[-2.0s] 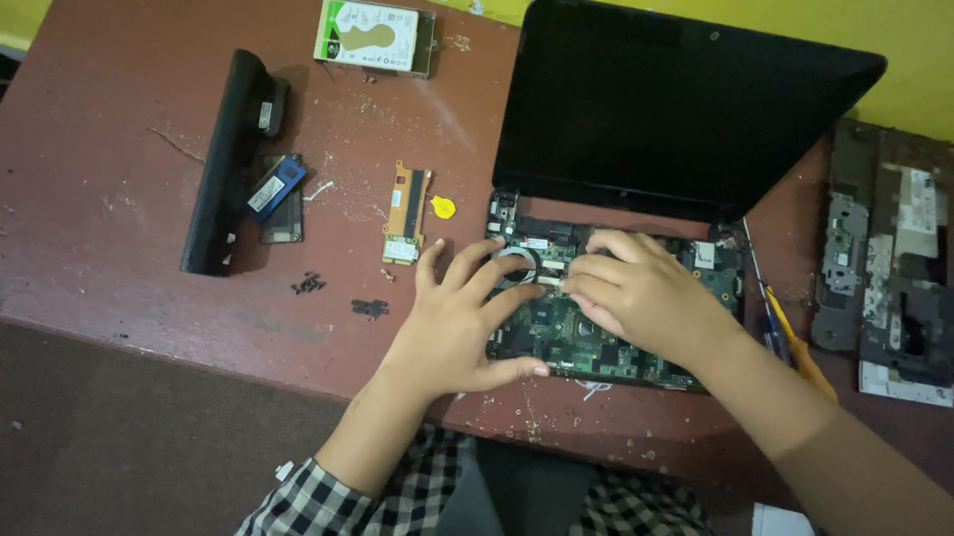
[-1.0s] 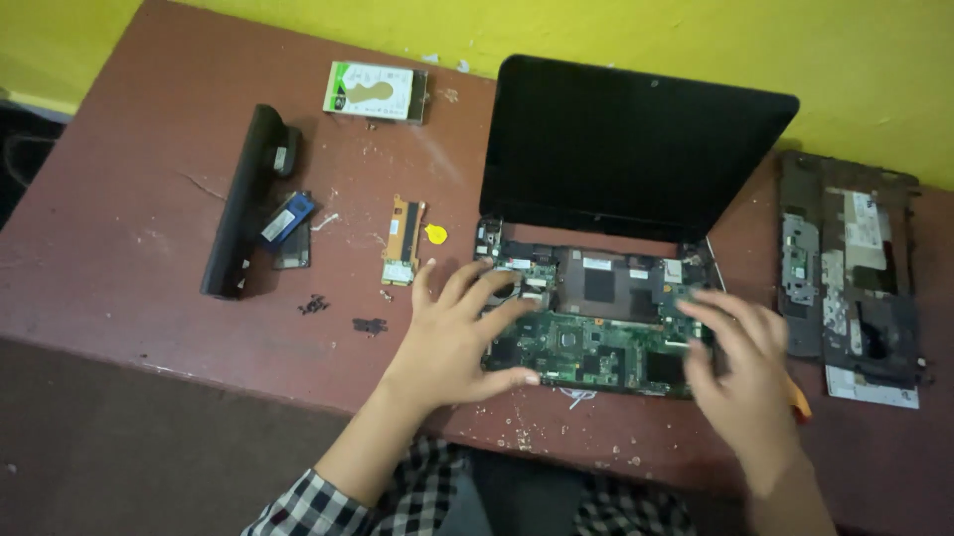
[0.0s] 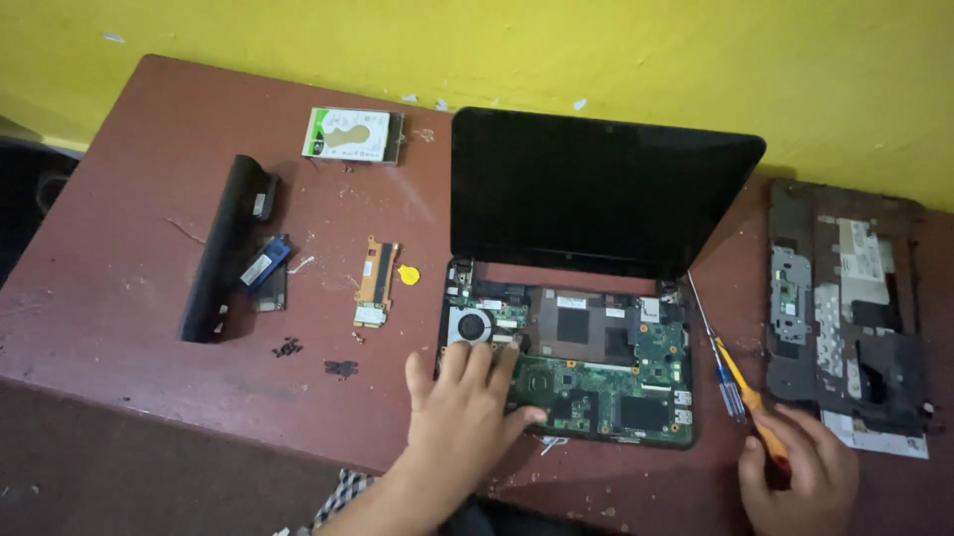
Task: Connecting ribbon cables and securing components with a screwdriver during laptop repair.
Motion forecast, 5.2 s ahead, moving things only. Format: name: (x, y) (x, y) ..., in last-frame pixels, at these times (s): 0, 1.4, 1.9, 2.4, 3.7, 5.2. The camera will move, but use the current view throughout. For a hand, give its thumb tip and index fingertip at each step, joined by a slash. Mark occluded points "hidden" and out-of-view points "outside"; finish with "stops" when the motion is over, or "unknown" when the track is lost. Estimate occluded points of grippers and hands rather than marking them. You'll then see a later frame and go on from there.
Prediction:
yellow coin-cell battery: (408, 274) (408, 274) (408, 274) (408, 274) outside hidden
right hand: (757, 435)/(759, 410) (768, 437)/(764, 426) (764, 433)/(768, 427) (753, 420)/(761, 410) outside (650, 368)/(649, 364)

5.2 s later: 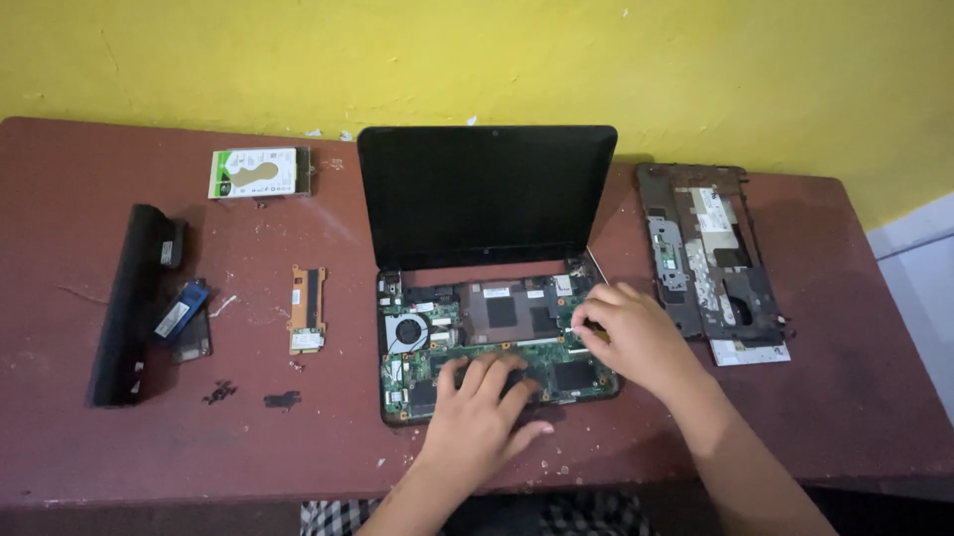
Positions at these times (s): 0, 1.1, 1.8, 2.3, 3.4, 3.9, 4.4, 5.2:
yellow coin-cell battery: hidden (602, 323) (593, 317) hidden (578, 307) stops
left hand: (554, 424)/(529, 386) (551, 427)/(529, 387) (560, 447)/(535, 384) (555, 442)/(530, 392) (287, 394)/(265, 376) (297, 400)/(274, 367) (271, 399)/(277, 382) (247, 400)/(251, 395)
right hand: (578, 332)/(577, 330) (601, 358)/(575, 330) (589, 376)/(568, 331) (563, 368)/(560, 314) (682, 388)/(710, 357) (690, 395)/(707, 367) unknown

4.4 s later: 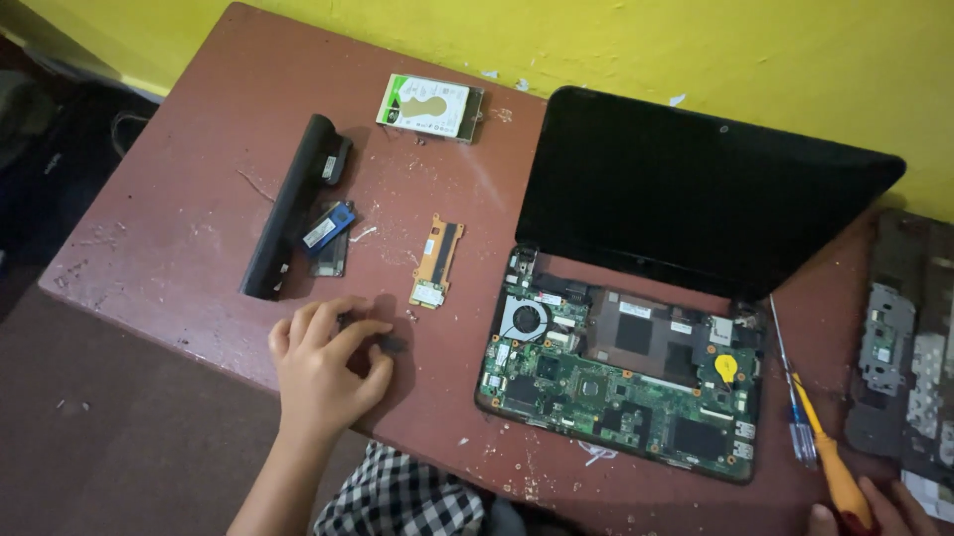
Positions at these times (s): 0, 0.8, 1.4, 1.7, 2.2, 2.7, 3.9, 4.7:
small black screw: hidden (368, 327) (510, 423) (538, 441) (544, 417) hidden hidden hidden
left hand: (375, 345)/(384, 330) (355, 338)/(359, 334) (503, 425)/(499, 420) (527, 442)/(535, 432) (528, 420)/(534, 410) (524, 418)/(532, 401) (523, 412)/(519, 402) (524, 417)/(527, 411)

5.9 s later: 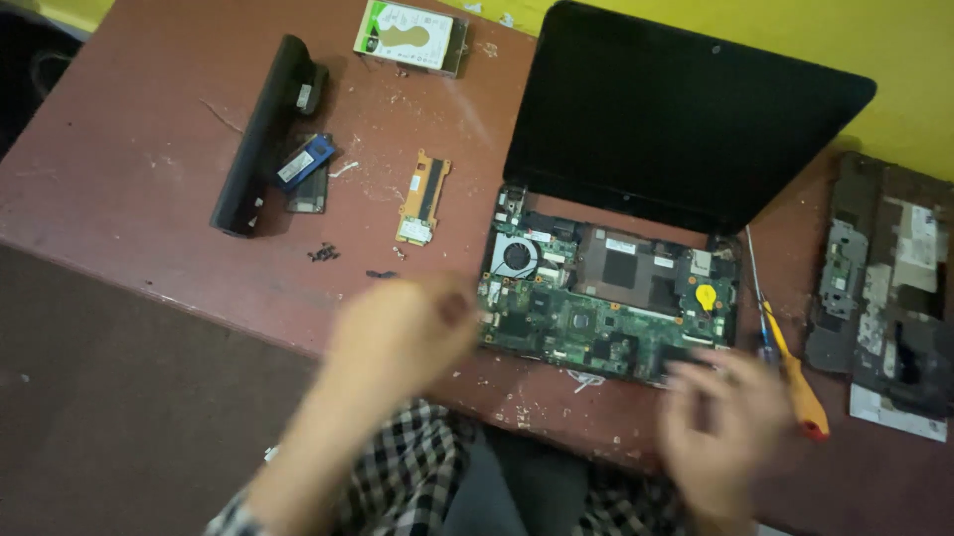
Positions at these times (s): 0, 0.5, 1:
left hand: (480, 322)/(471, 315) (370, 296)/(377, 288) (379, 292)/(373, 292)
right hand: (686, 371)/(677, 376) (783, 434)/(841, 419) (796, 435)/(831, 426)

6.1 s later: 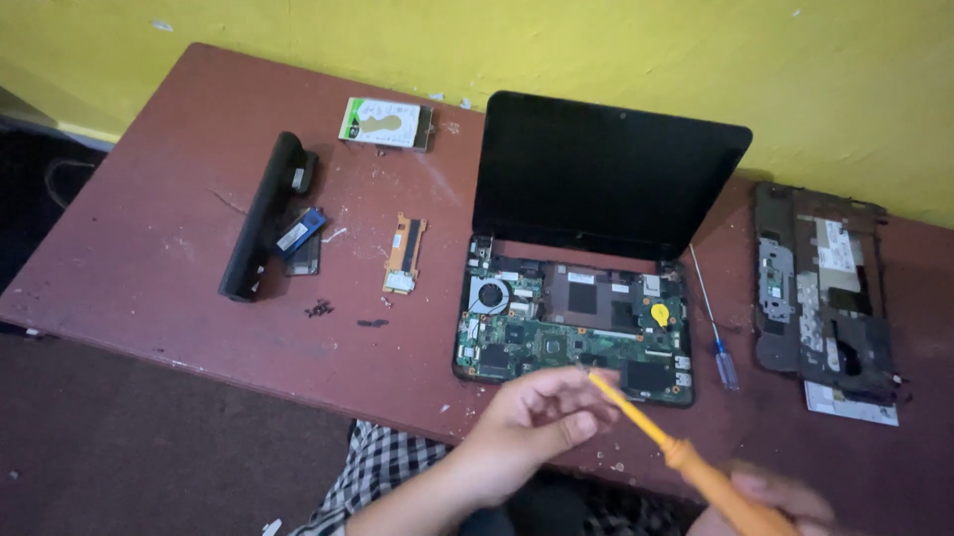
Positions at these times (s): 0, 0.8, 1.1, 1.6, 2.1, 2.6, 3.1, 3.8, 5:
orange screwdriver with red cap: (689, 462) (665, 422) (671, 440) (650, 403) (578, 375) (565, 370) (558, 371) (514, 369) (521, 364)
small black screw: (584, 369) (538, 379) (539, 378) (535, 351) (502, 371) (494, 371) (493, 371) hidden hidden
left hand: (590, 416)/(608, 382) (521, 372)/(533, 366) (528, 372)/(536, 371) (497, 361)/(494, 319) (496, 387)/(496, 371) (491, 379)/(492, 377) (490, 378)/(491, 377) (488, 378)/(490, 373) (485, 378)/(491, 363)
right hand: (774, 486)/(755, 487) (753, 465)/(774, 433) (764, 490)/(785, 459) (719, 451)/(752, 420) (610, 387)/(624, 362) (589, 382)/(598, 355) (578, 383)/(588, 355) (529, 384)/(513, 361) (530, 369)/(504, 345)

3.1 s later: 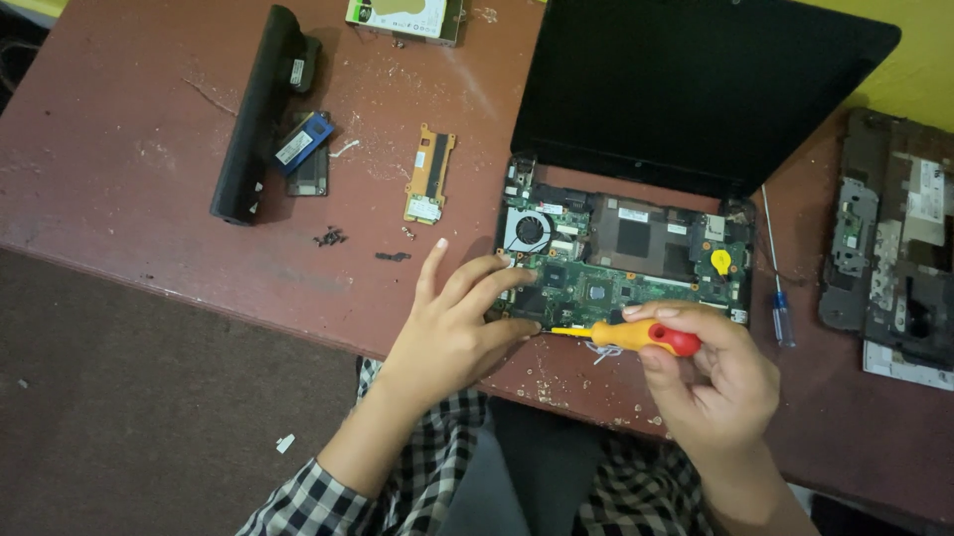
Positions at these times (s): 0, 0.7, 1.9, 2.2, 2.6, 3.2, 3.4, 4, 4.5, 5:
orange screwdriver with red cap: (622, 335) (581, 336) (595, 334) (574, 347) (573, 346) (584, 346) (575, 339) (577, 341) (591, 344) (590, 351)
left hand: (528, 331)/(530, 331) (527, 331)/(530, 327) (524, 333)/(534, 317) (524, 332)/(531, 317) (524, 334)/(529, 315) (525, 332)/(527, 313) (524, 332)/(527, 312) (525, 333)/(527, 311) (526, 336)/(523, 315) (525, 335)/(515, 318)
right hand: (647, 351)/(660, 319) (597, 355)/(582, 327) (609, 342)/(571, 307) (575, 354)/(578, 340) (581, 359)/(576, 344) (610, 361)/(567, 335) (595, 358)/(576, 345) (576, 368)/(568, 348) (612, 351)/(579, 324) (610, 361)/(571, 330)

